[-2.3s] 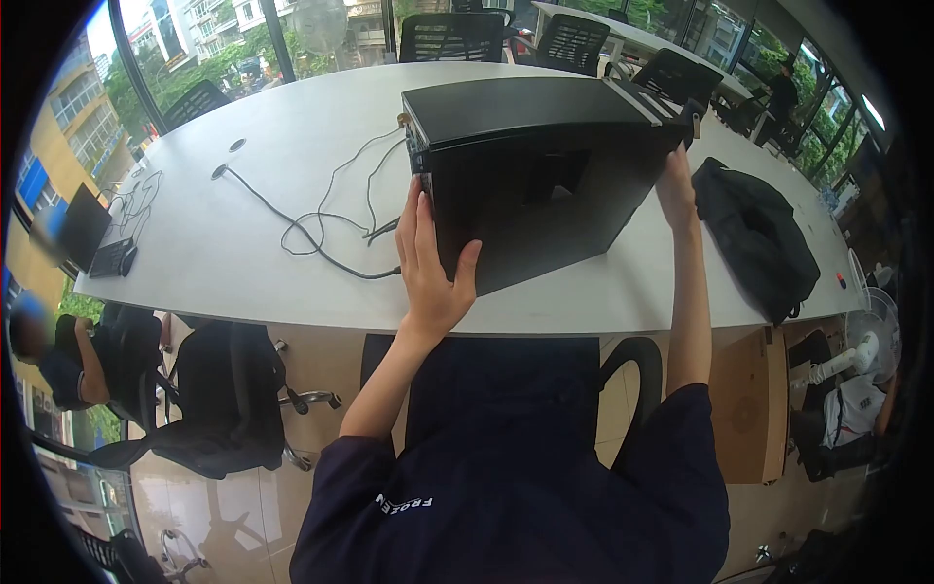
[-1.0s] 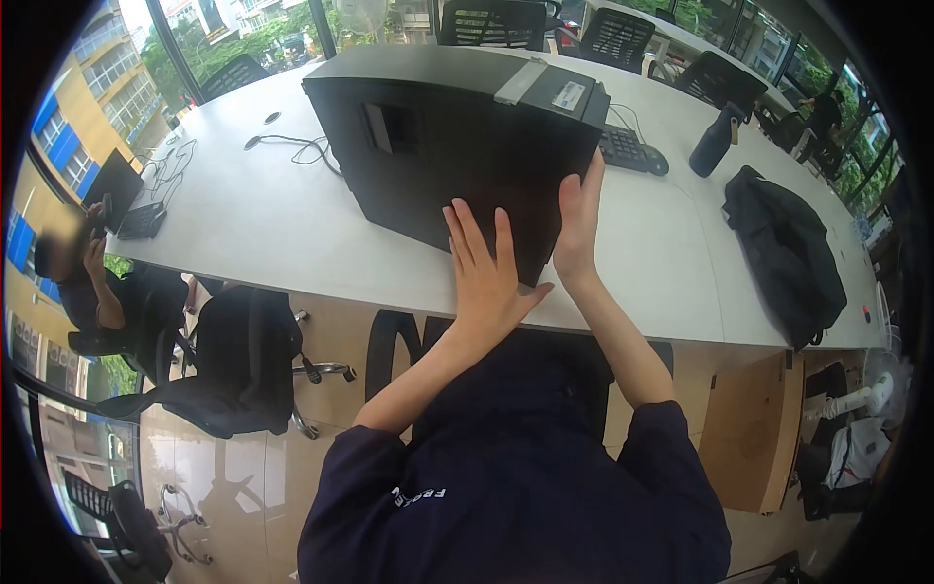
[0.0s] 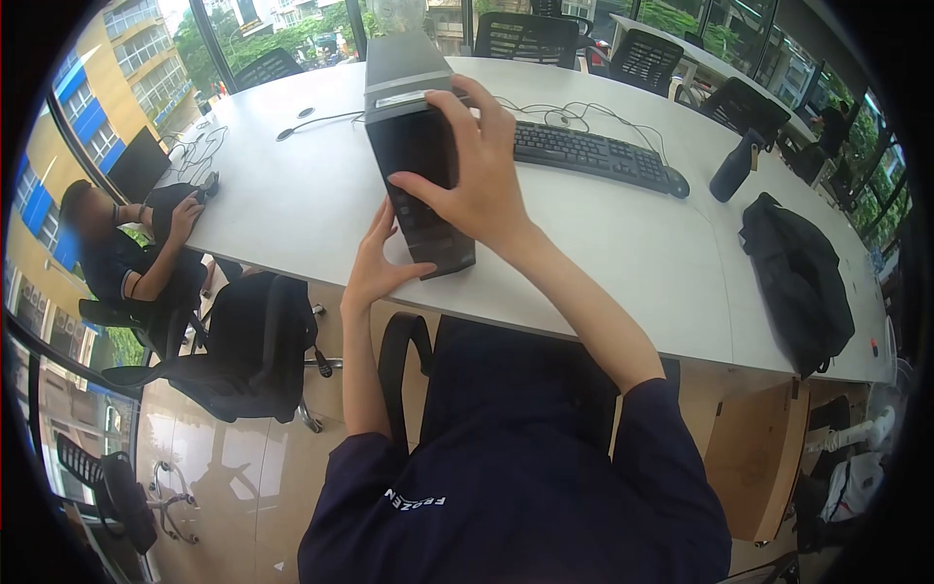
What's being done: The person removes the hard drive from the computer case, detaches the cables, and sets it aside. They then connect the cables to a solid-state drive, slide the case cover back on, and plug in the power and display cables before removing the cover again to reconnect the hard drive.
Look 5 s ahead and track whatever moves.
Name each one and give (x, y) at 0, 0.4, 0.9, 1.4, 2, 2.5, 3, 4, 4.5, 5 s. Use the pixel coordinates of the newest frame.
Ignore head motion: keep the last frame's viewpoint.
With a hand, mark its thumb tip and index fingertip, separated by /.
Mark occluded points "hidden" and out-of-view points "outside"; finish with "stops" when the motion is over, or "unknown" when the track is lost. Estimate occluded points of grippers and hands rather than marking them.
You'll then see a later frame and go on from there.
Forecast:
black desktop computer case: (417, 153) (394, 136) (395, 130) (409, 115) (409, 107) (409, 125) stops
left hand: (430, 269)/(395, 191) (413, 234)/(373, 199) (438, 223)/(367, 195) (442, 204)/(366, 174) (442, 203)/(371, 178) (622, 426)/(645, 431) (644, 409)/(611, 312) (437, 424)/(595, 453) (424, 342)/(583, 422) (412, 363)/(601, 417)
right hand: (401, 182)/(430, 100) (359, 156)/(381, 89) (373, 150)/(382, 86) (381, 128)/(396, 70) (521, 181)/(539, 155) (522, 180)/(540, 153) (525, 178)/(539, 157) (528, 166)/(542, 145) stops

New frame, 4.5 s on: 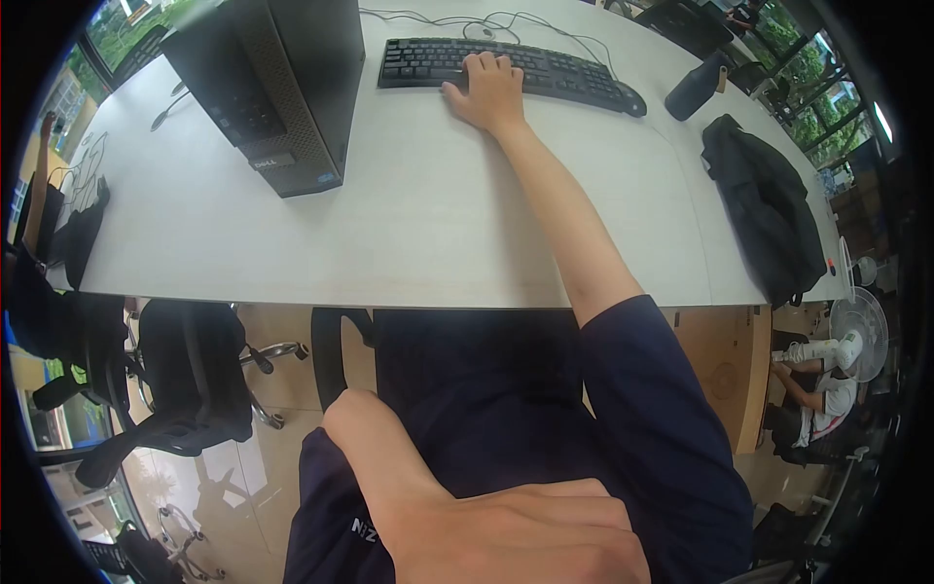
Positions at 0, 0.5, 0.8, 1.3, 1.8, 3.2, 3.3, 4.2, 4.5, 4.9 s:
left hand: outside outside outside (338, 185)/(251, 162) (333, 191)/(246, 161) (511, 319)/(503, 322) (510, 323)/(502, 326) (510, 318)/(500, 319) stops
right hand: (447, 87)/(468, 66) (451, 92)/(468, 68) (453, 95)/(468, 69) (387, 33)/outside (176, 48)/(195, 15) (179, 45)/(193, 16) (178, 41)/(192, 14) (374, 387)/(377, 381) (369, 351)/(373, 345) (375, 360)/(373, 348)

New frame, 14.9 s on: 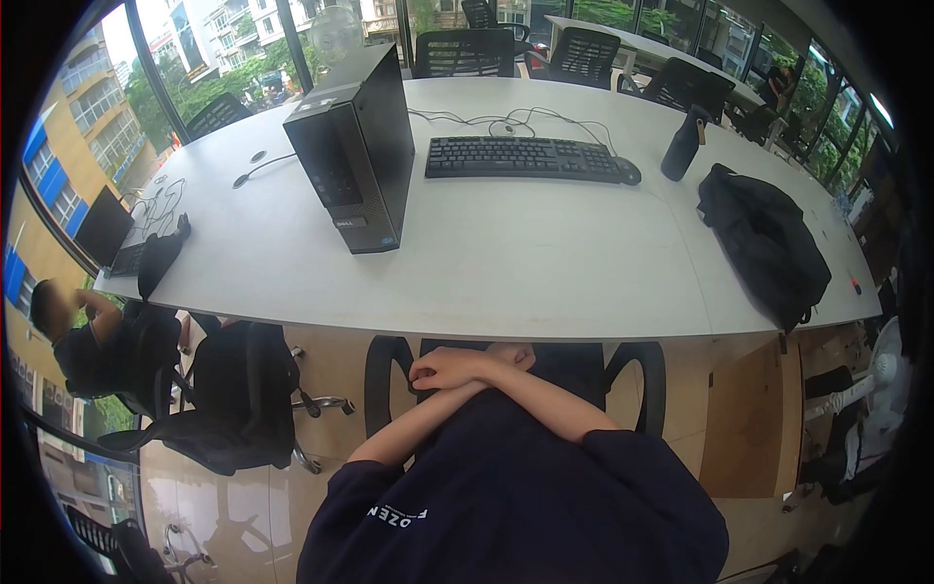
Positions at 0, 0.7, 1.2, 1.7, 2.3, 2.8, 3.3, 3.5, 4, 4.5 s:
left hand: (533, 362)/(528, 360) (540, 362)/(534, 363) (540, 360)/(535, 361) (541, 362)/(535, 362) (539, 361)/(534, 360) (541, 360)/(535, 360) (541, 361)/(534, 360) (542, 359)/(535, 359) (543, 361)/(537, 362) (531, 345)/(540, 344)
right hand: (416, 386)/(415, 380) (419, 373)/(420, 368) (420, 367)/(420, 365) (421, 367)/(420, 365) (420, 367)/(420, 364) (420, 367)/(420, 364) (420, 367)/(420, 365) (419, 367)/(419, 364) (421, 368)/(420, 365) (358, 297)/(340, 248)

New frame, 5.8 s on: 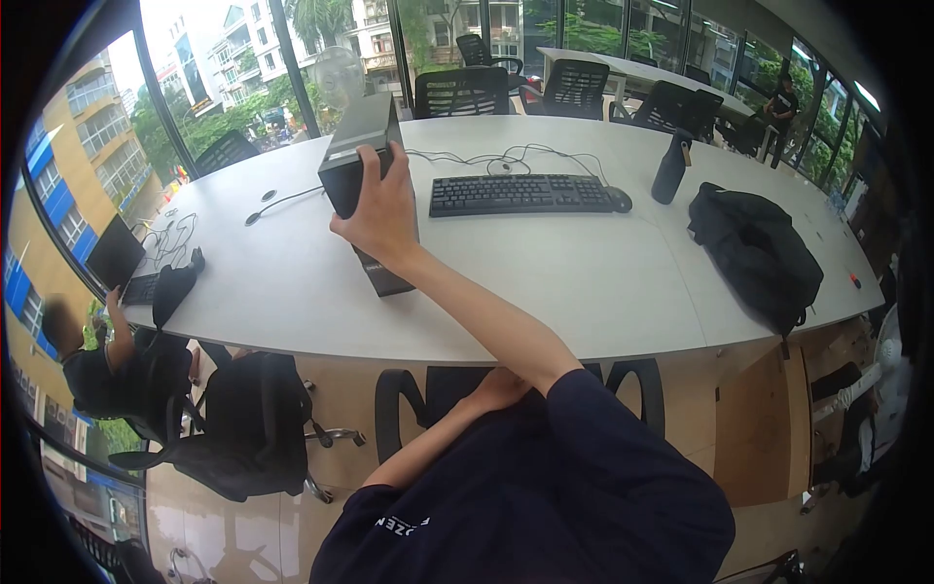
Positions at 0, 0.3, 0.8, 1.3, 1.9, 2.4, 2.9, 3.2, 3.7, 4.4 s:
black desktop computer case: (372, 194) (407, 203) (464, 218) (482, 214) stops
computer case side cover: hidden (383, 210) (460, 240) (482, 235) (486, 229) (484, 235) (483, 298) (483, 325) (524, 385) (663, 348)
left hand: (536, 383)/(535, 368) (530, 380)/(527, 381) (531, 382)/(528, 383) (473, 253)/(473, 216) (447, 199)/(448, 143) (445, 216)/(452, 161) (355, 305)/(314, 289) (376, 330)/(376, 316) (411, 383)/(411, 349) (598, 413)/(579, 314)
right hand: (343, 209)/(367, 147) (414, 227)/(441, 146) (561, 245)/(567, 149) (578, 231)/(586, 168) (577, 217)/(577, 180) (582, 234)/(582, 186) (578, 304)/(580, 293) (578, 324)/(574, 308) (645, 375)/(645, 359) (745, 356)/(754, 355)

